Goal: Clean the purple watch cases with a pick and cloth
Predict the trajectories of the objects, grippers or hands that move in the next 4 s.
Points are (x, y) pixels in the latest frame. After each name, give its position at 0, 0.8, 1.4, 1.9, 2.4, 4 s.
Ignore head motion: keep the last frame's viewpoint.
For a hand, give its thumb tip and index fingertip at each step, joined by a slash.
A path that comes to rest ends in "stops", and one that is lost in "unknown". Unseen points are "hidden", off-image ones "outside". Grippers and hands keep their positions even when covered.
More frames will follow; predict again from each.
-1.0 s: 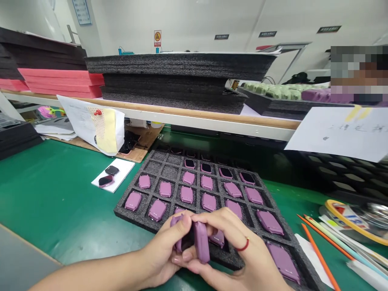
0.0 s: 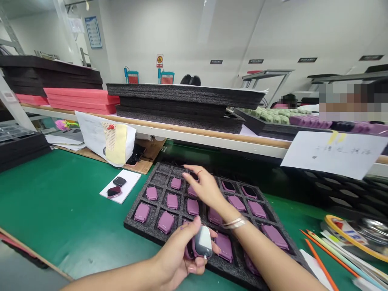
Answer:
purple watch case: (194, 199) (177, 183) stops
purple watch case: (203, 242) (204, 241) (204, 246) (206, 248) (206, 249) (162, 179)
purple watch case: (192, 248) (190, 246) (193, 248) (194, 248) (195, 250) (205, 244)
left hand: (203, 218)/(212, 235) (197, 209)/(214, 233) (203, 214)/(222, 235) (203, 216)/(221, 237) (203, 217)/(215, 238) (196, 208)/(216, 238)
right hand: (185, 173)/(183, 169) (221, 225)/(227, 233) (259, 210)/(259, 219) (249, 233)/(243, 230) unknown

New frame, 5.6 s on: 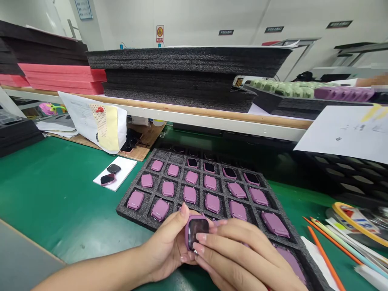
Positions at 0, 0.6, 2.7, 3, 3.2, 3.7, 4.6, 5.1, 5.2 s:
purple watch case: (196, 233) (199, 237) (177, 158) stops
stack of four purple watch cases: hidden hidden (218, 159) (227, 167) (248, 171) (230, 177) (246, 224) (252, 225) (252, 227)
right hand: (209, 262)/(196, 253) (200, 249)/(202, 215) (213, 164)/(212, 159) (224, 170)/(223, 164) (239, 171)/(237, 166) (220, 182)/(219, 164) (218, 234)/(244, 172) (230, 242)/(261, 169) (234, 243)/(263, 168)

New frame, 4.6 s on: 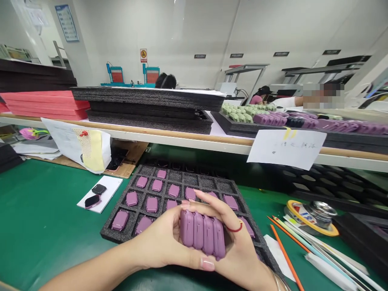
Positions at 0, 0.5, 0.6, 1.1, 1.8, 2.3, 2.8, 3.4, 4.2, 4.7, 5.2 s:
stack of four purple watch cases: (202, 233) (205, 234) (204, 235) (195, 233) (200, 246) (205, 234) (203, 239) (199, 247) (205, 275) (192, 242) (192, 242)
orange pick: (287, 257) (287, 257) (287, 257) (287, 257) (287, 257) (287, 257) (287, 257) (287, 257) (341, 251) (386, 218) (366, 202)
left hand: (220, 274)/(215, 226) outside/(221, 226) outside/(221, 223) (221, 266)/(215, 222) (222, 271)/(223, 231) (226, 279)/(216, 223) (226, 286)/(209, 220) (222, 282)/(202, 211) (209, 286)/(222, 249) (206, 268)/(198, 234) (206, 268)/(199, 235)
right hand: (186, 245)/(198, 191) (191, 250)/(205, 190) (193, 250)/(206, 189) (186, 273)/(202, 199) (182, 266)/(189, 185) (189, 253)/(209, 182) (186, 253)/(204, 186) (276, 232)/(286, 248) (316, 241)/(320, 254) (341, 205)/(345, 207) (347, 196)/(355, 195)

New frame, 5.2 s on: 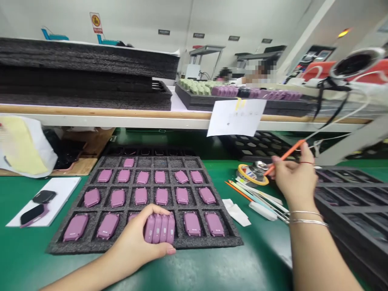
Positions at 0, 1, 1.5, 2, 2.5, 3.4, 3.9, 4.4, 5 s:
orange pick: (285, 156) (248, 175) (203, 240) (207, 241) (210, 247) (208, 255) (200, 258) (211, 253) (201, 261)
right hand: (274, 155)/(278, 153) (226, 169)/(224, 180) (178, 237)/(174, 242) (175, 236)/(173, 242) (172, 236)/(173, 243) (172, 237)/(172, 247) (174, 240)/(172, 249) (174, 236)/(174, 248) (173, 240)/(172, 249)

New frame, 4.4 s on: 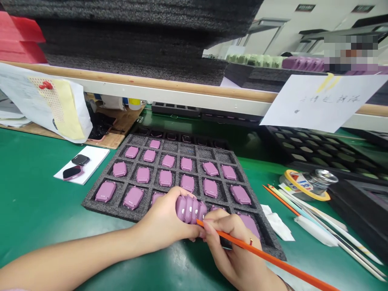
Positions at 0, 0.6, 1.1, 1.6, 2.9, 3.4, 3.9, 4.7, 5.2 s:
orange pick: (267, 256) (242, 259) (333, 250) (302, 222) stops
folded white cloth: (316, 231) (316, 231) (316, 231) (327, 221) (291, 171) (197, 228) (197, 214) (196, 220) (195, 226)
left hand: (207, 236)/(193, 203) (204, 236)/(194, 203) (206, 236)/(191, 202) (203, 231)/(194, 204) (207, 247)/(192, 206) (209, 250)/(193, 208) (210, 247)/(193, 208) stops
right hand: (206, 224)/(206, 236) (203, 226)/(202, 235) (249, 207)/(247, 217) (308, 214)/(312, 223) (275, 170)/(279, 173) (206, 219)/(198, 226) (207, 218)/(196, 221) (207, 221)/(197, 228) (207, 223)/(198, 232)

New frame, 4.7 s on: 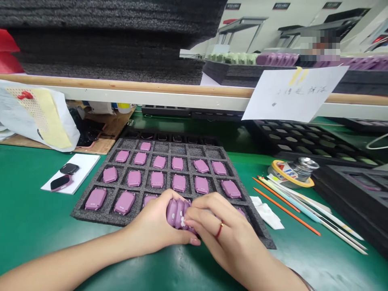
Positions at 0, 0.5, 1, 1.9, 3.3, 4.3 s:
folded white cloth: (184, 221) (184, 227) (183, 218) (203, 219) (297, 206) (297, 206)
crumpled white cloth: (267, 213) (267, 213) (267, 213) (267, 213) (181, 226) (201, 194)
left hand: (201, 247)/(185, 209) (202, 246)/(185, 209) (198, 239)/(183, 207) (196, 237)/(183, 208) (198, 239)/(183, 208) (204, 247)/(185, 199)
right hand: (196, 221)/(186, 229) (195, 223)/(187, 233) (195, 218)/(184, 226) (210, 211)/(203, 213) (186, 221)/(182, 226) (194, 251)/(196, 190)

